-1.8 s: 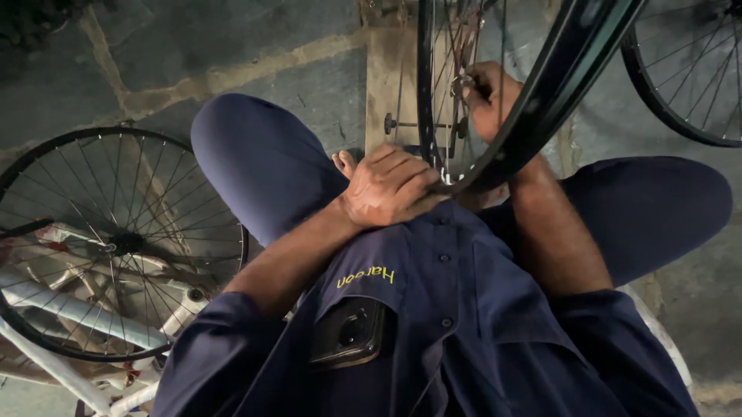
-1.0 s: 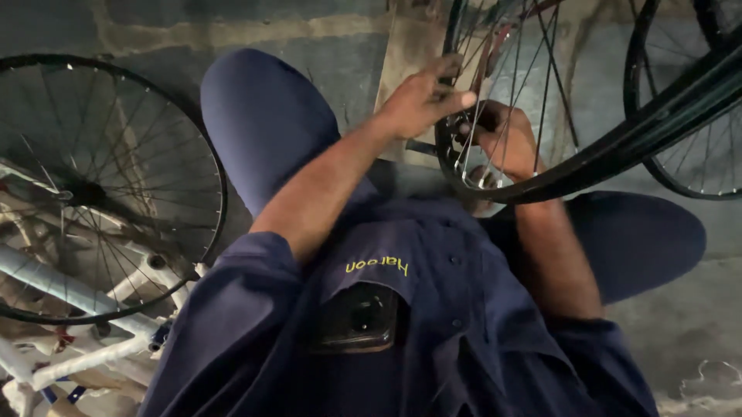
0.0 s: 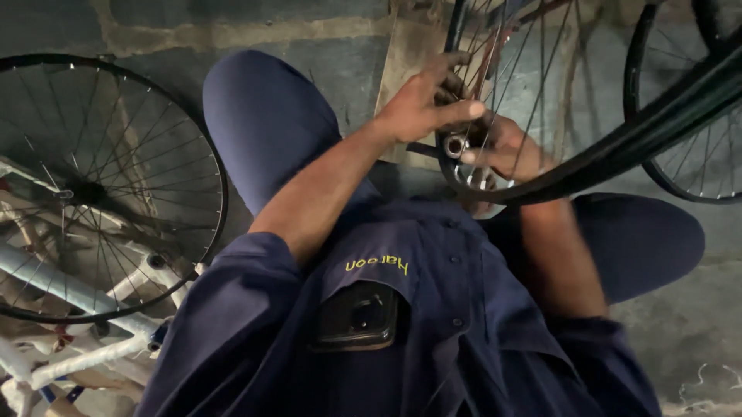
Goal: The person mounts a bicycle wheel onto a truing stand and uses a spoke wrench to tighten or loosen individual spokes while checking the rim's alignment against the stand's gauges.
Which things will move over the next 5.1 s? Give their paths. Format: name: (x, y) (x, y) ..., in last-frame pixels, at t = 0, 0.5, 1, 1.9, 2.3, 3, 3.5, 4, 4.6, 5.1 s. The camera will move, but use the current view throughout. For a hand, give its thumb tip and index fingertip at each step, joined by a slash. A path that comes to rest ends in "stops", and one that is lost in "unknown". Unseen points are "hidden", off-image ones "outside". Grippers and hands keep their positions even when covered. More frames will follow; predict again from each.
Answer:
black spoked bicycle wheel: (568, 81) (561, 87) (560, 85) (573, 92) (559, 97) (557, 99) (555, 101) (538, 97) (538, 97) (538, 103)
round metal spoke wrench: (456, 146) (455, 145) (456, 131) (477, 115) (486, 108) (486, 110) (489, 112) (487, 104) stops
left hand: (474, 111)/(460, 54) (464, 92)/(461, 68) (459, 99)/(458, 91) (510, 148)/(507, 121) (456, 204)/(464, 183) unknown
right hand: (459, 152)/(449, 121) (459, 151)/(452, 129) (455, 131)/(455, 116) (460, 122)/(468, 100) (493, 100)/(500, 95) (495, 102)/(500, 98) (497, 98)/(506, 93) (494, 98)/(500, 94) stops

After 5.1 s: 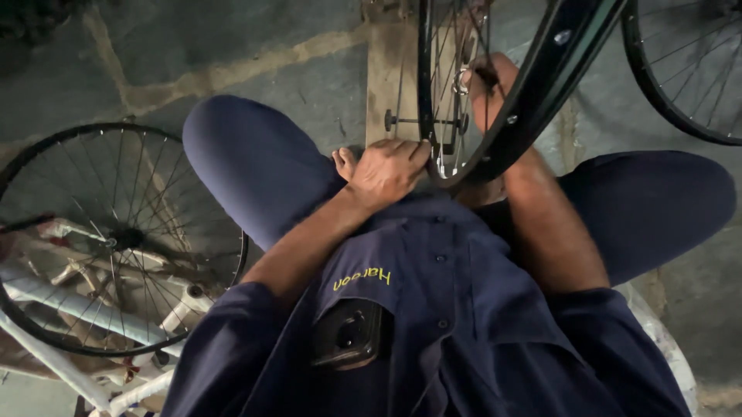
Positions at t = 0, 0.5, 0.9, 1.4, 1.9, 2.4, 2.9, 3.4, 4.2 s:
black spoked bicycle wheel: (510, 64) (509, 62) (514, 57) (551, 23) (560, 28) (550, 33) (554, 29) (552, 29) (550, 35)
round metal spoke wrench: (463, 81) (462, 77) (463, 74) (454, 86) (452, 97) (450, 107) (448, 118) (452, 107) hidden
left hand: (425, 174)/(430, 146) (431, 185)/(429, 163) (428, 182)/(429, 160) (439, 59)/(428, 39) (457, 78)/(449, 45) (452, 83)/(451, 56) (451, 80)/(448, 51) stops
right hand: (471, 70)/(476, 65) (473, 71)/(477, 63) (474, 72)/(476, 65) (461, 82)/(460, 73) (453, 90)/(453, 80) (449, 108)/(443, 96) (441, 106)/(439, 94) (464, 101)/(449, 85) (420, 105)/(425, 85)

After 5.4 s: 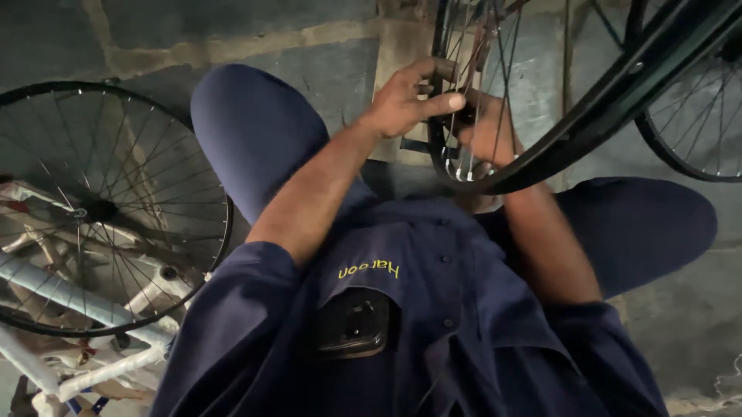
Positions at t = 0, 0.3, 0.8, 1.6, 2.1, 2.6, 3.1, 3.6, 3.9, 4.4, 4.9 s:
black spoked bicycle wheel: (547, 72) (548, 73) (550, 74) (539, 86) (535, 83) (539, 81) (563, 63) (565, 71) (552, 79) (552, 85) (549, 86)
round metal spoke wrench: (454, 125) hidden hidden (478, 88) (478, 89) (476, 88) (469, 103) (453, 112) (446, 114) (447, 119) (454, 115)
left hand: (460, 101)/(456, 71) (458, 101)/(457, 72) (480, 116)/(472, 82) (433, 185)/(437, 165) (437, 190)/(435, 159) (401, 113)/(402, 105) (452, 76)/(439, 51) (462, 91)/(446, 40) (458, 91)/(440, 41) stops
right hand: (453, 113)/(452, 94) (452, 107)/(447, 84) (462, 87)/(467, 84) (480, 86)/(490, 78) (484, 87)/(492, 78) (483, 87)/(489, 81) (476, 101)/(478, 94) (455, 110)/(460, 92) (449, 113)/(453, 96) (445, 120)/(454, 102) (464, 113)/(453, 95)

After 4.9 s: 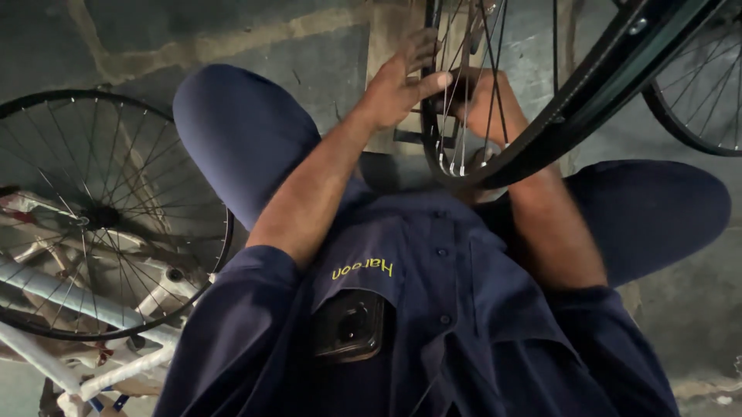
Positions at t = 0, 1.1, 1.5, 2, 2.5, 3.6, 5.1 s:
round metal spoke wrench: (446, 104) (464, 72) (468, 72) (468, 70) (466, 73) (439, 100) (467, 72)
left hand: (446, 80)/(427, 30) (480, 194)/(464, 169) (429, 181)/(431, 157) (429, 181)/(431, 153) (433, 187)/(436, 161) (438, 189)/(440, 164) (428, 171)/(431, 150)
right hand: (457, 101)/(445, 83) (462, 74)/(470, 59) (466, 76)/(474, 60) (466, 75)/(472, 62) (462, 79)/(468, 64) (420, 110)/(439, 88) (468, 73)/(468, 54)

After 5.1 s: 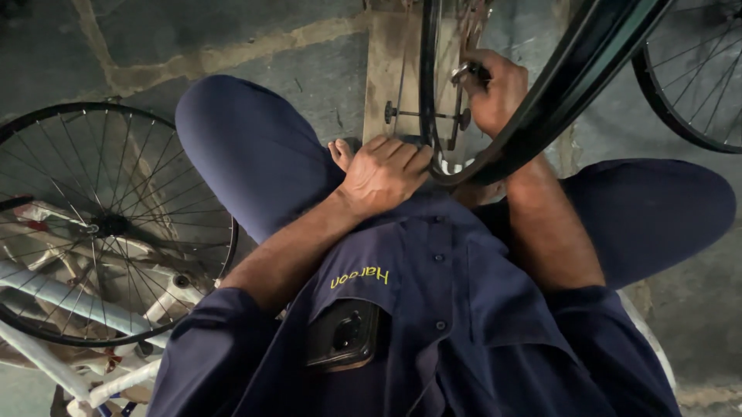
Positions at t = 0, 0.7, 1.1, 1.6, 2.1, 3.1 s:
black spoked bicycle wheel: (526, 64) (525, 63) (543, 60) (544, 60) (542, 68) (546, 68)
round metal spoke wrench: (463, 73) (460, 72) (459, 91) (446, 105) (435, 107) (438, 122)
left hand: (425, 173)/(426, 152) (427, 175)/(428, 151) (435, 179)/(434, 154) (435, 173)/(434, 156) (430, 177)/(431, 153) (439, 195)/(442, 171)
right hand: (464, 74)/(463, 56) (468, 73)/(465, 59) (465, 93)/(458, 78) (448, 106)/(442, 93) (428, 115)/(434, 93) (431, 136)/(425, 117)

